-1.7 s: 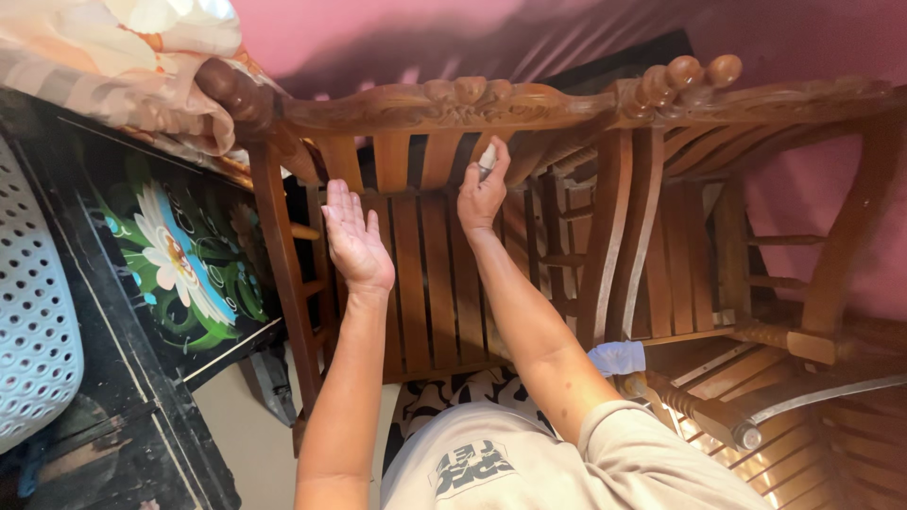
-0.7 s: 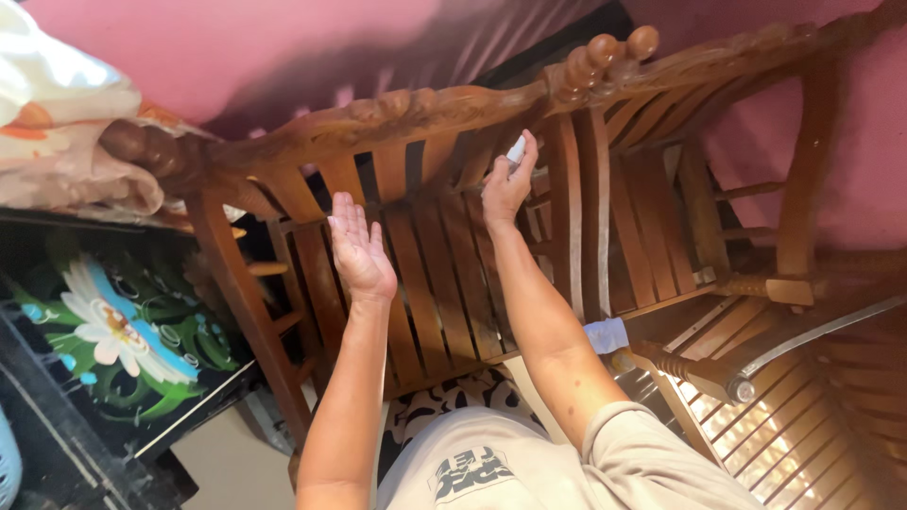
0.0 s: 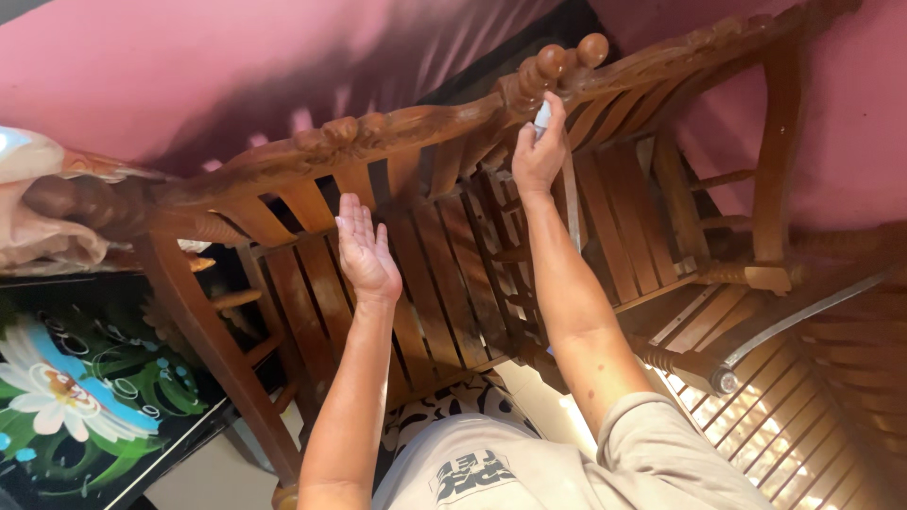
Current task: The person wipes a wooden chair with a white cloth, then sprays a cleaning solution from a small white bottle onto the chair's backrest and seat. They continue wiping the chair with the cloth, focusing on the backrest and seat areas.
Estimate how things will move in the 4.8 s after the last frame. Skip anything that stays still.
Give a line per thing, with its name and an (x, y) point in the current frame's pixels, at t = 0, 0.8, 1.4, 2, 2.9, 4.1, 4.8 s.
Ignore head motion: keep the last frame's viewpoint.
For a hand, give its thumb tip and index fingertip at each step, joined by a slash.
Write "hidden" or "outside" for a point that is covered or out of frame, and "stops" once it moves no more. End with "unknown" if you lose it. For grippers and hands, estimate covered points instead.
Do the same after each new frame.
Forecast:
small white spray bottle: (541, 120) (581, 82) (590, 140) (595, 155) (597, 101) (388, 149) (246, 186)
left hand: (337, 220)/(345, 194) (368, 196)/(375, 175) (422, 185)/(423, 166) (467, 196)/(463, 177) (461, 200)/(457, 178) (291, 259)/(299, 227) (178, 306)/(186, 266)
right hand: (532, 127)/(552, 92) (569, 95)/(596, 52) (578, 149)/(601, 114) (585, 164)/(604, 132) (586, 107)/(602, 70) (386, 160)/(380, 118) (253, 196)/(222, 158)

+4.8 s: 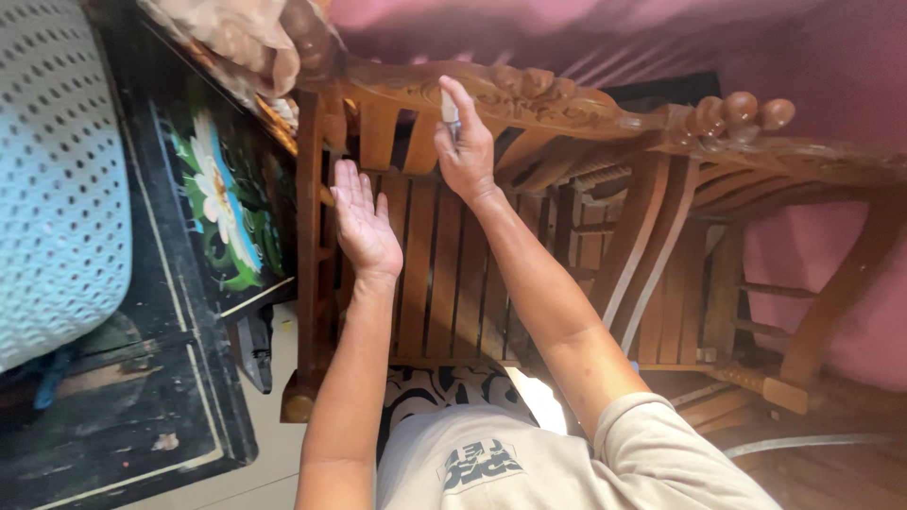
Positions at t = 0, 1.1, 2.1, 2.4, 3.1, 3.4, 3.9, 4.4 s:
small white spray bottle: (449, 113) (389, 132) (425, 172) (404, 198) (376, 202) (374, 200) (384, 203) (415, 207)
left hand: (332, 191)/(341, 160) (319, 188)/(331, 164) (352, 238)/(356, 216) (351, 251)/(353, 229) (349, 261)/(351, 240) (349, 260)/(350, 240) (349, 257)/(351, 236) (367, 256)/(369, 237)
right hand: (445, 125)/(450, 79) (389, 148)/(385, 108) (423, 178)/(428, 151) (404, 205)/(402, 181) (375, 212)/(371, 187) (376, 206)/(371, 185) (383, 209)/(380, 187) (412, 216)/(415, 193)

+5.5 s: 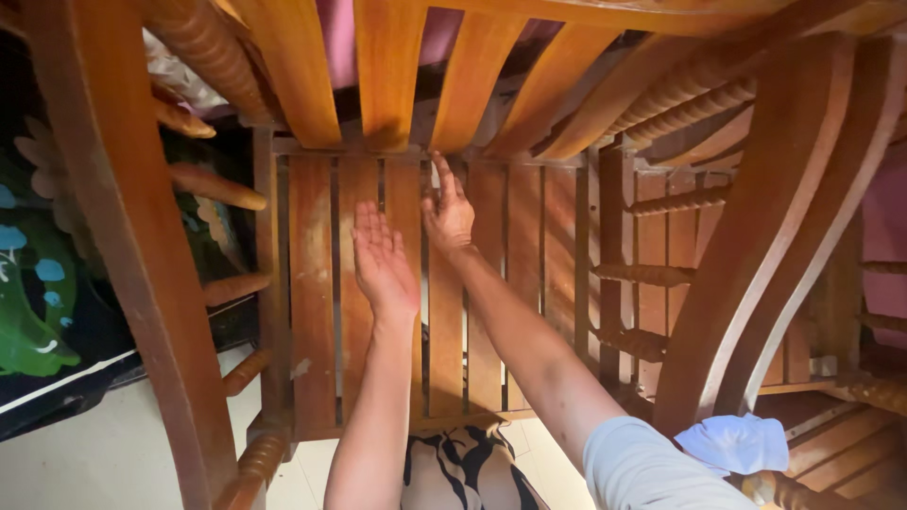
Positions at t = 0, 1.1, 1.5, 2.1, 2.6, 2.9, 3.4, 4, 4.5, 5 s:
small white spray bottle: (435, 178) (508, 183) (550, 191) (586, 195) (607, 186) (612, 183) (613, 183) (607, 175) (612, 191) (543, 224)
left hand: (352, 232)/(361, 203) (437, 215)/(447, 187) (467, 215)/(477, 190) (502, 210)/(510, 184) (500, 216)/(508, 192) (493, 218)/(501, 193) (490, 216)/(499, 192) (488, 215)/(496, 189) (525, 206)/(535, 181) (477, 221)/(484, 197)
right hand: (429, 197)/(438, 155) (498, 195)/(517, 160) (541, 200)/(565, 170) (575, 200)/(603, 174) (597, 189)/(628, 168) (604, 185)/(631, 163) (605, 184)/(629, 165) (599, 180)/(621, 158) (606, 190)/(633, 170) (525, 226)/(559, 204)

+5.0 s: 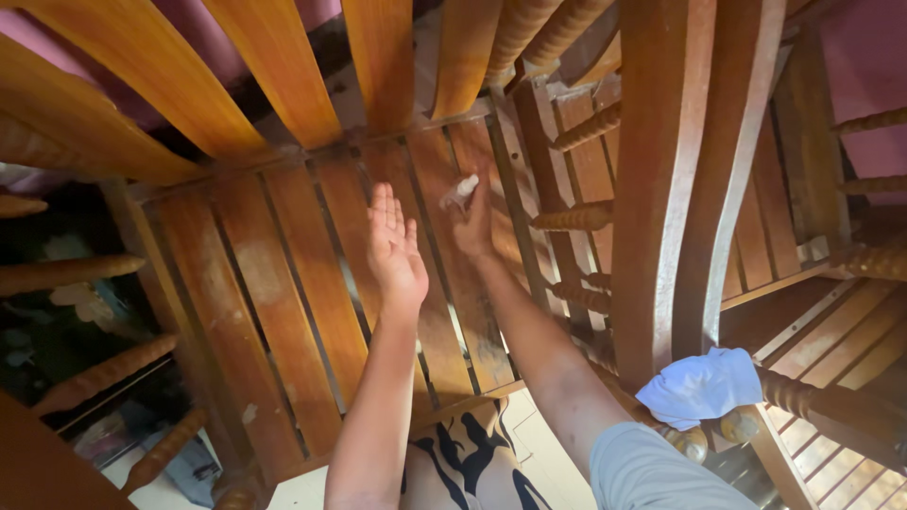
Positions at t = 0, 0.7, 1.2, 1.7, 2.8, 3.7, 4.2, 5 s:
small white spray bottle: (461, 191) (449, 205) (506, 165) (506, 165) hidden hidden hidden hidden
white cloth: (700, 385) (700, 385) (700, 385) (690, 362) outside outside hidden hidden
left hand: (372, 215)/(379, 184) (356, 224)/(369, 194) (380, 221)/(395, 191) (442, 174)/(447, 151) outside unknown
right hand: (446, 198)/(475, 164) (446, 217)/(465, 183) (526, 365)/(525, 338) (700, 347)/(764, 351) outside outside unknown

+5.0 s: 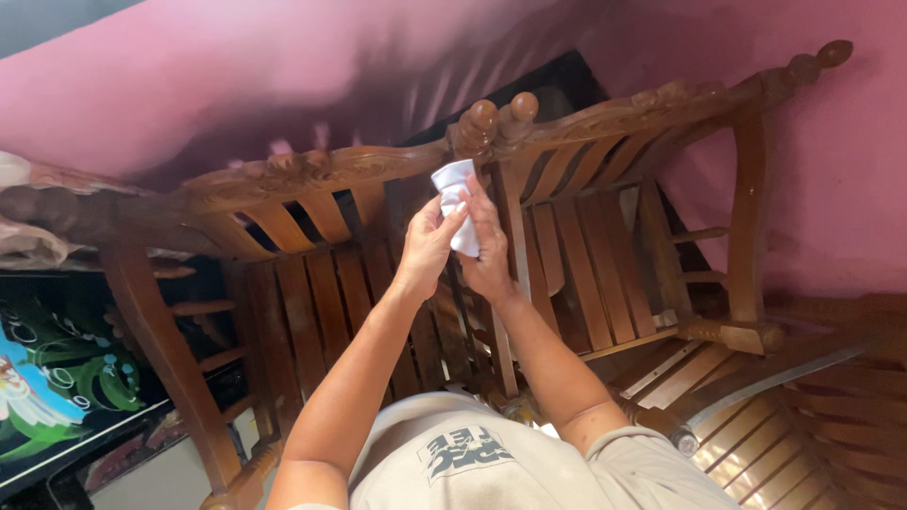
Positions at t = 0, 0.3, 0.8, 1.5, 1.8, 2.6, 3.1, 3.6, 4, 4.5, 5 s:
white cloth: (458, 205) (469, 207) (502, 92) (488, 159) (485, 172) (472, 109) (457, 109) (446, 140) (485, 175) (497, 166) (452, 154)
left hand: (463, 206)/(467, 192) (447, 197)/(467, 200) (419, 159)/(437, 153) (409, 179)/(421, 164) (412, 187)/(422, 172) (384, 170)/(405, 151) (372, 179)/(396, 160) (374, 193)/(398, 174) (388, 204)/(411, 185) (381, 218)/(406, 197) (335, 226)/(367, 204)
right hand: (448, 231)/(460, 191) (450, 240)/(473, 184) (507, 111)/(511, 69) (481, 179)/(480, 152) (487, 198)/(478, 167) (461, 132)/(458, 100) (441, 141)/(440, 113) (445, 172)/(437, 145) (488, 195)/(476, 170) (487, 188)/(500, 155) (458, 178)/(459, 141)

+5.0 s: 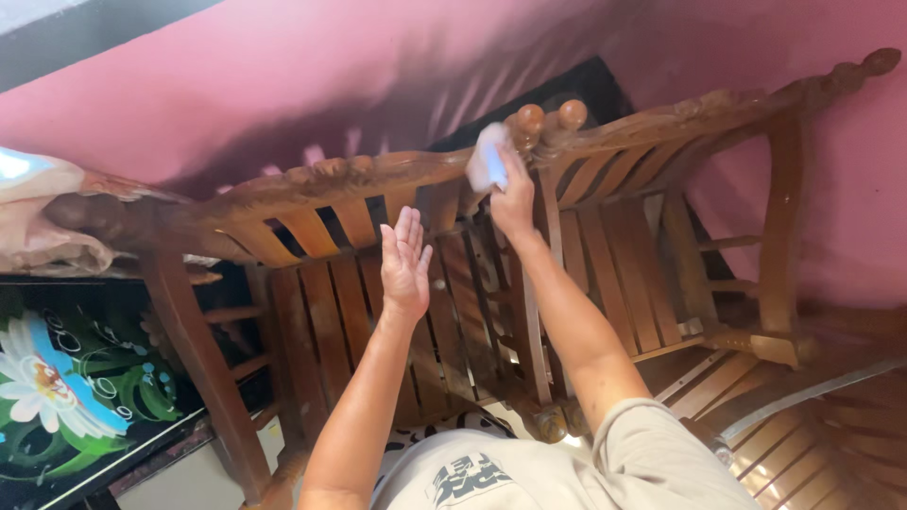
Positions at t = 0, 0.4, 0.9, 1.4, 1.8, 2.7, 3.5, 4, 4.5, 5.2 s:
white cloth: (489, 157) (448, 155) (423, 161) (373, 161) (346, 164) (444, 153) (357, 157) (321, 157) (283, 165) (211, 176)
left hand: (381, 227)/(407, 206) (326, 228)/(360, 206) (284, 225)/(327, 202) (264, 230)/(309, 206) (265, 231)/(307, 207) (275, 227)/(318, 198) (218, 235)/(269, 200) (184, 243)/(242, 208) (155, 254)/(217, 216) (121, 264)/(186, 225)
right hand: (496, 181)/(499, 144) (460, 187)/(443, 144) (417, 187)/(421, 148) (372, 187)/(365, 150) (354, 189)/(332, 150) (445, 180)/(437, 144) (354, 182)/(350, 142) (325, 183)/(307, 141) (292, 189)/(263, 152) (210, 184)/(189, 152)

